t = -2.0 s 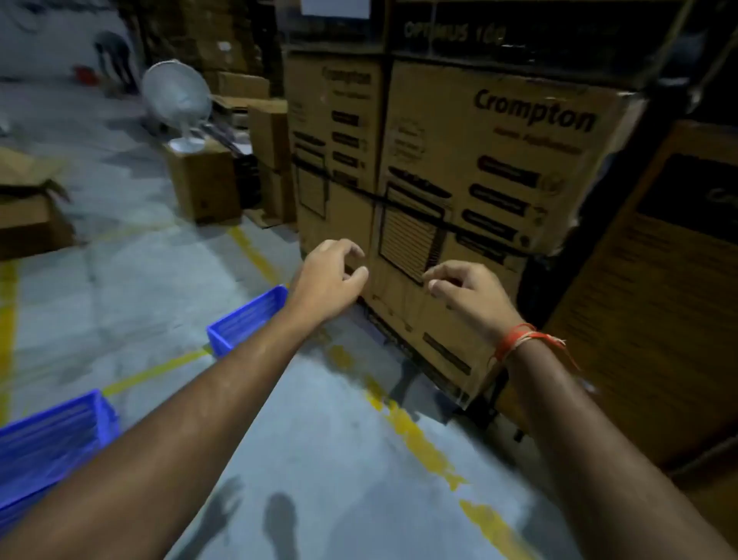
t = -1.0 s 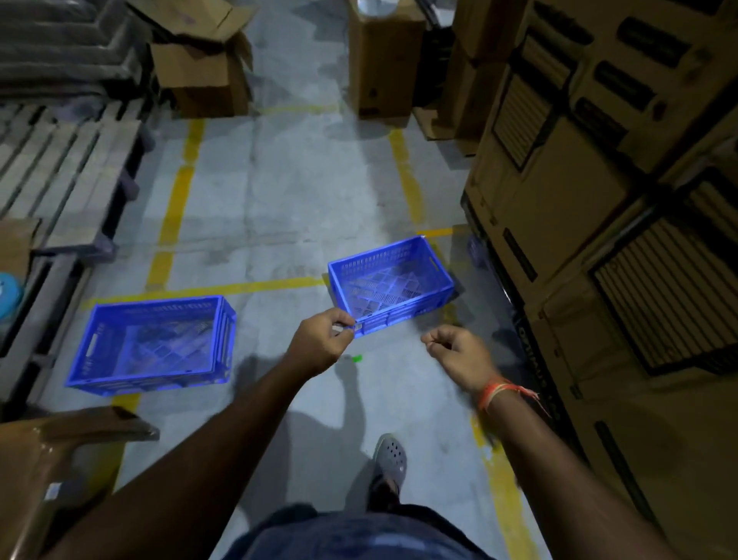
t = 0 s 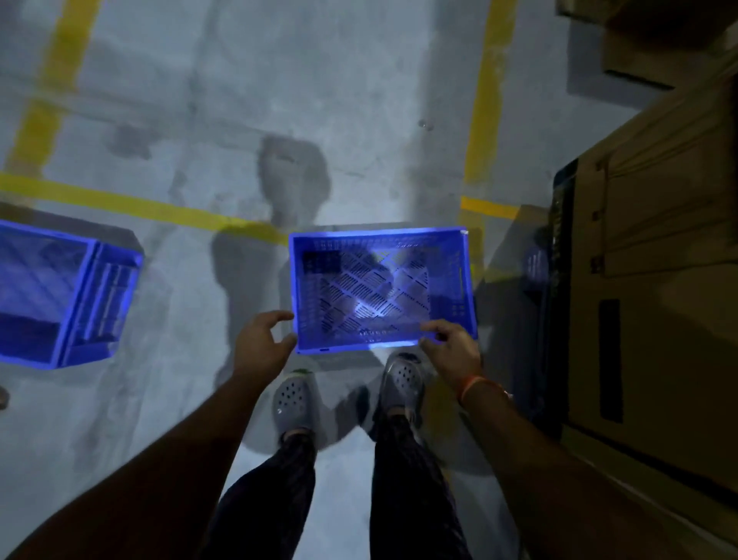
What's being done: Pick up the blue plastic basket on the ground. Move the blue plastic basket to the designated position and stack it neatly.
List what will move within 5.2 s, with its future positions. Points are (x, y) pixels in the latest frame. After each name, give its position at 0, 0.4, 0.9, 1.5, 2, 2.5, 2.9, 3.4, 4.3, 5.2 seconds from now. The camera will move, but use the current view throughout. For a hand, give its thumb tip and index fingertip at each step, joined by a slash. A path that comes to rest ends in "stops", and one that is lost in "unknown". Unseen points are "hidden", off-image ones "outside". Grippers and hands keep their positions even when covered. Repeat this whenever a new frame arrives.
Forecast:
blue plastic basket: (382, 290) (380, 288) (371, 294) (350, 355) (319, 497) outside outside outside outside outside
left hand: (294, 339)/(291, 320) (316, 315)/(310, 302) (295, 309)/(302, 297) (181, 358)/(183, 344) (19, 522)/(33, 500) outside outside outside outside outside
right hand: (420, 344)/(420, 331) (453, 296)/(456, 287) (452, 301)/(446, 292) (487, 375)/(479, 361) outside outside outside unknown

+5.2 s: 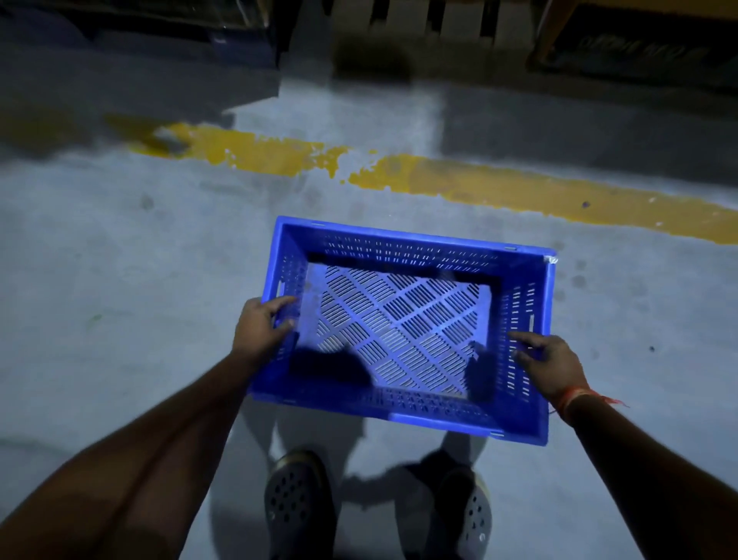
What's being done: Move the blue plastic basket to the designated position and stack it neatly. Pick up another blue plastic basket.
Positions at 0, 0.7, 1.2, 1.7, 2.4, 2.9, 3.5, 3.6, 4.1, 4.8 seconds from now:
blue plastic basket: (405, 329) (392, 290) stops

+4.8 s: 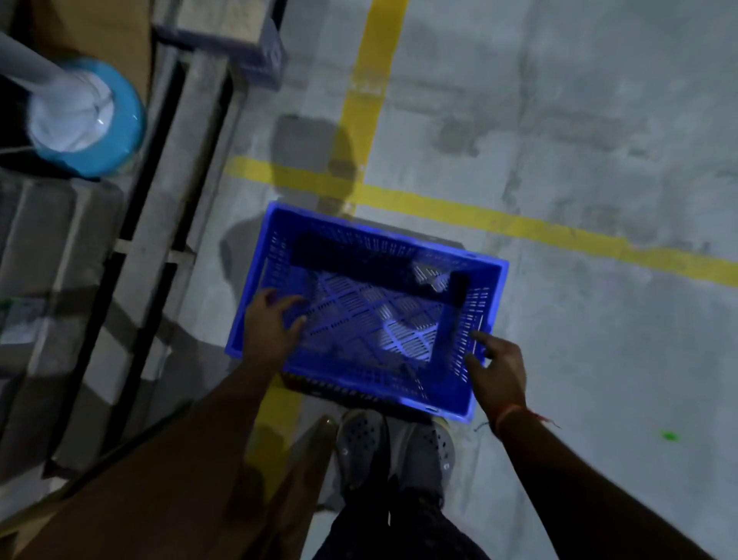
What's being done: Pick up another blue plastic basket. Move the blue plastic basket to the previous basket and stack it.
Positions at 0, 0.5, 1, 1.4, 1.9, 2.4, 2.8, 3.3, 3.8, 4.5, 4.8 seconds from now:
blue plastic basket: (369, 312) (373, 311) (426, 364) outside hidden hidden hidden hidden hidden outside outside
left hand: (302, 320)/(297, 303) (283, 288)/(286, 278) (294, 330)/(301, 312) (332, 454)/(344, 396) unknown
right hand: (464, 361)/(469, 340) (462, 345)/(459, 327) (563, 402)/(568, 375) outside unknown

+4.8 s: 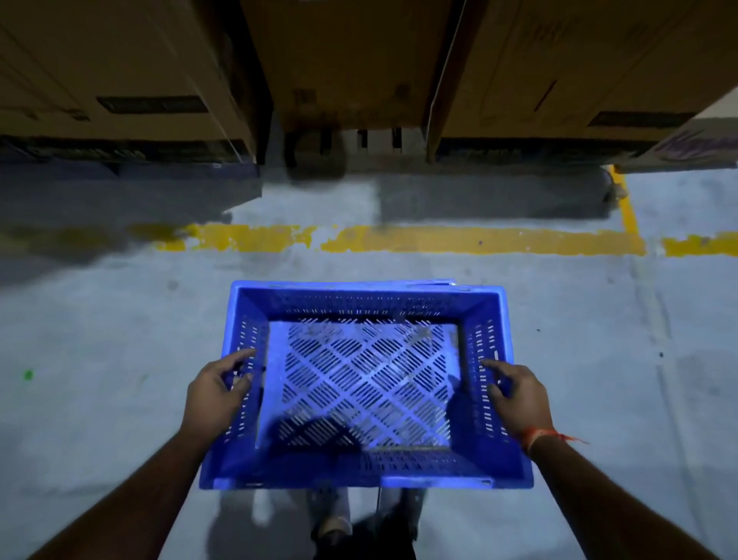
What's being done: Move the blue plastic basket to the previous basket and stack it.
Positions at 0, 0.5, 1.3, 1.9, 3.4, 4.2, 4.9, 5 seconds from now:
blue plastic basket: (368, 383) (371, 330) (369, 334) (370, 343) (363, 370) (375, 369) stops
left hand: (252, 380)/(254, 354) (273, 337)/(276, 313) (282, 337)/(281, 310) (284, 336)/(282, 317) (278, 340)/(271, 322) (283, 341)/(276, 323) stops
right hand: (492, 392)/(484, 366) (477, 334)/(470, 314) (465, 332)/(461, 317) (462, 332)/(462, 321) (458, 346)/(457, 336) (459, 340)/(460, 329) stops

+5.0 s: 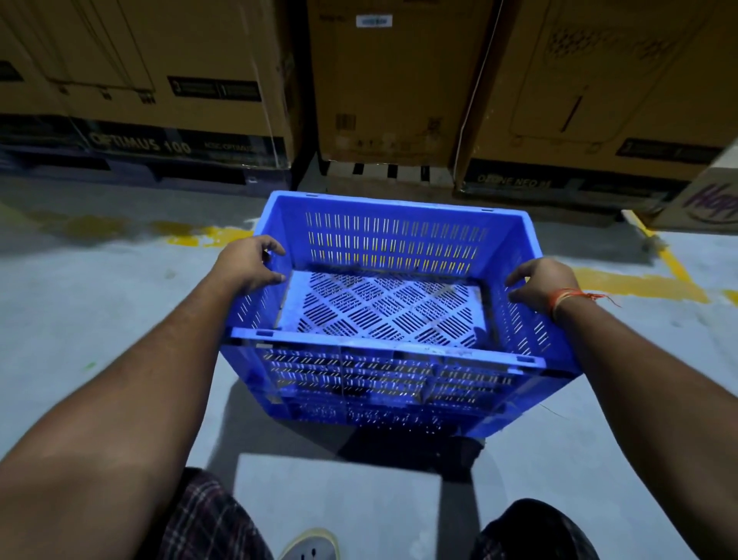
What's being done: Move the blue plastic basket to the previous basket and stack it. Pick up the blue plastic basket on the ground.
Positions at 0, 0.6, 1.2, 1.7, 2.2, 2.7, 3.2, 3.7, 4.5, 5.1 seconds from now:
blue plastic basket: (398, 294) (406, 299) (393, 231) stops
left hand: (285, 282)/(280, 257) (285, 283)/(278, 259) (306, 190)/(302, 174) unknown
right hand: (511, 299)/(508, 286) (508, 297)/(507, 282) (591, 233)/(582, 203) unknown

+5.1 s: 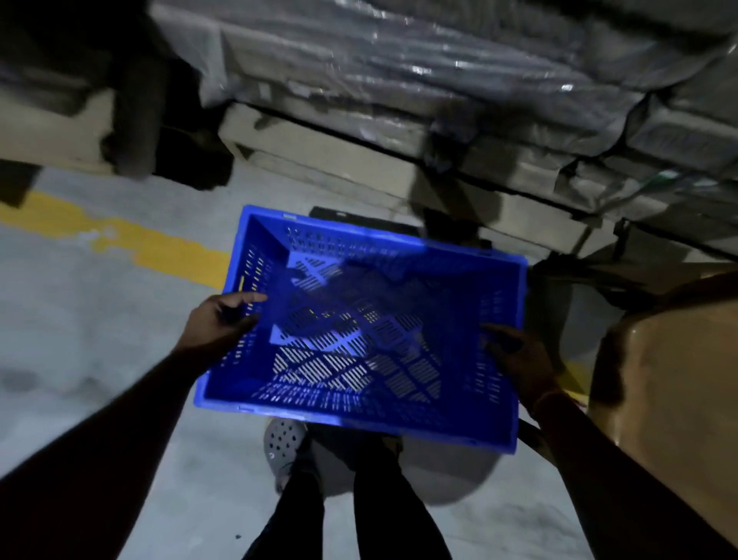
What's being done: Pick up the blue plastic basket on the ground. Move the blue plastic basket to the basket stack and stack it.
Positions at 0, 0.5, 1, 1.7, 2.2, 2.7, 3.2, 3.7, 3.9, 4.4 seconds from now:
blue plastic basket: (369, 328) (291, 429) outside outside outside outside outside outside outside outside
left hand: (260, 317)/(261, 300) outside unknown

